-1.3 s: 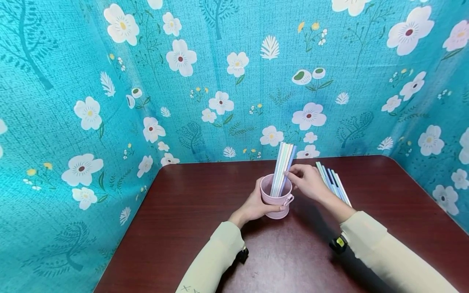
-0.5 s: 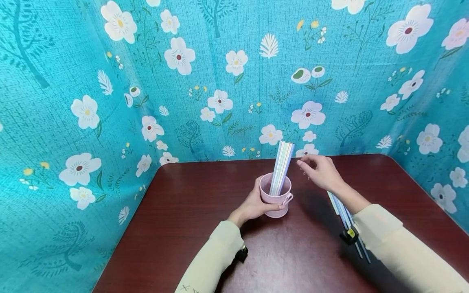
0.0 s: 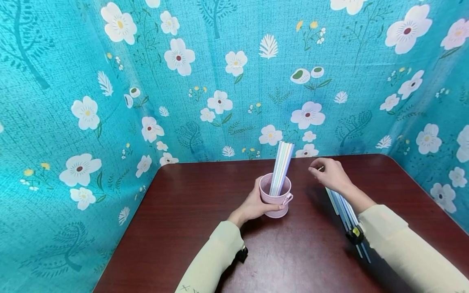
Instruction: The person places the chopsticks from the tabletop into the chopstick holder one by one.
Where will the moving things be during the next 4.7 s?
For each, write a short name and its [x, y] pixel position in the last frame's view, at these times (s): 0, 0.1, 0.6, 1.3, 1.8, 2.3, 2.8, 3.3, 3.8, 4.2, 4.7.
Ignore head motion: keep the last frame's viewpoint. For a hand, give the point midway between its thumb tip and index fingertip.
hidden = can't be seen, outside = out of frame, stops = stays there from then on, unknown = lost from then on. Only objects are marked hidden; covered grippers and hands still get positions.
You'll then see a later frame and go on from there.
pale green chopstick: hidden hidden [326, 188] [325, 188] [322, 188] [320, 188] [320, 191] [319, 196] [315, 195] [314, 190] [312, 174]
right hand: [315, 169] [318, 171] [332, 184] [331, 190] [328, 192] [325, 191] [322, 190] [322, 194] [317, 191] [317, 187] [315, 168]

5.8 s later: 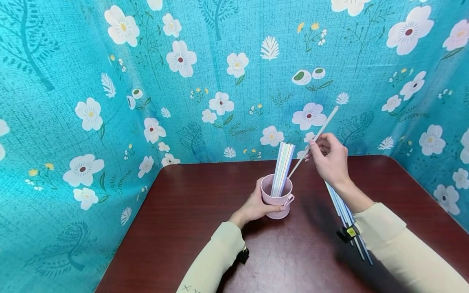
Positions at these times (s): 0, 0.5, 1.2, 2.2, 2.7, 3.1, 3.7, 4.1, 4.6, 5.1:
pale green chopstick: [313, 142] [303, 153] [296, 164] [288, 174] [289, 173] [288, 173] hidden hidden hidden hidden
right hand: [315, 141] [306, 154] [300, 163] [293, 178] [293, 176] [306, 161] [324, 173] [329, 181] stops

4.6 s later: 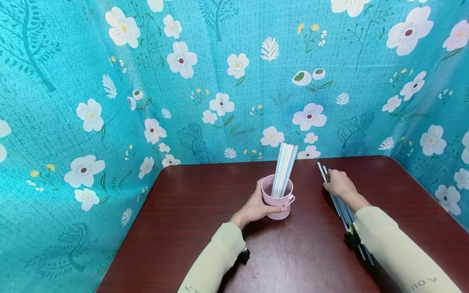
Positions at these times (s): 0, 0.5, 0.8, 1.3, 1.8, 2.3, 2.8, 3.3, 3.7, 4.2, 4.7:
pale green chopstick: [328, 190] [327, 189] [324, 191] [324, 194] [321, 196] [314, 183] [312, 161] [316, 146] [309, 146] [297, 159] [290, 167]
right hand: [330, 183] [329, 182] [326, 185] [324, 190] [321, 190] [316, 175] [316, 155] [321, 139] [313, 143] [300, 158] [295, 166]

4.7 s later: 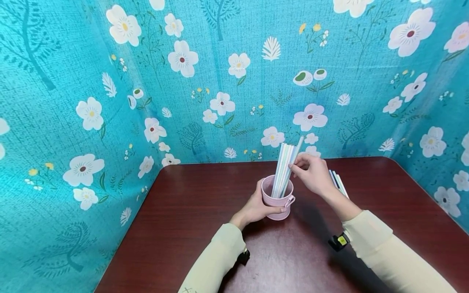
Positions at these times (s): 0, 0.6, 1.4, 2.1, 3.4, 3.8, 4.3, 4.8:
right hand: [295, 167] [295, 171] [296, 173] [313, 170] [334, 197] [331, 200] [329, 203] [325, 203]

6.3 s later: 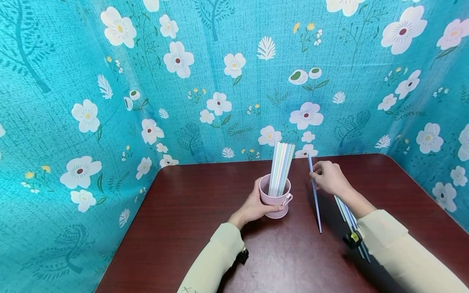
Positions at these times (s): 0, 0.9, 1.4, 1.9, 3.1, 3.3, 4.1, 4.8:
lavender-blue chopstick: [315, 195] [312, 175] [313, 157] [314, 147] [292, 164] [290, 167] [285, 172] [287, 172]
right hand: [315, 173] [318, 158] [323, 140] [324, 132] [299, 154] [297, 157] [291, 165] [295, 166]

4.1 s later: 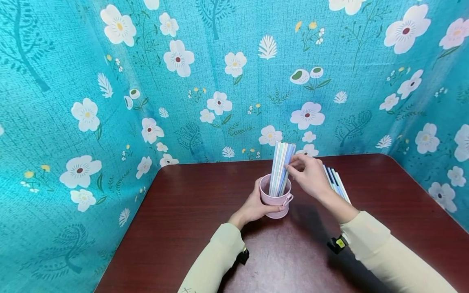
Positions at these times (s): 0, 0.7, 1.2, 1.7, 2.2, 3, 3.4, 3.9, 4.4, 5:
light blue chopstick: [335, 193] [335, 193] [335, 193] [335, 193] [335, 193] [332, 193] [327, 195] [324, 199] stops
right hand: [291, 165] [296, 166] [307, 158] [319, 159] [331, 172] [333, 185] [327, 188] [325, 195] [323, 192] [324, 187]

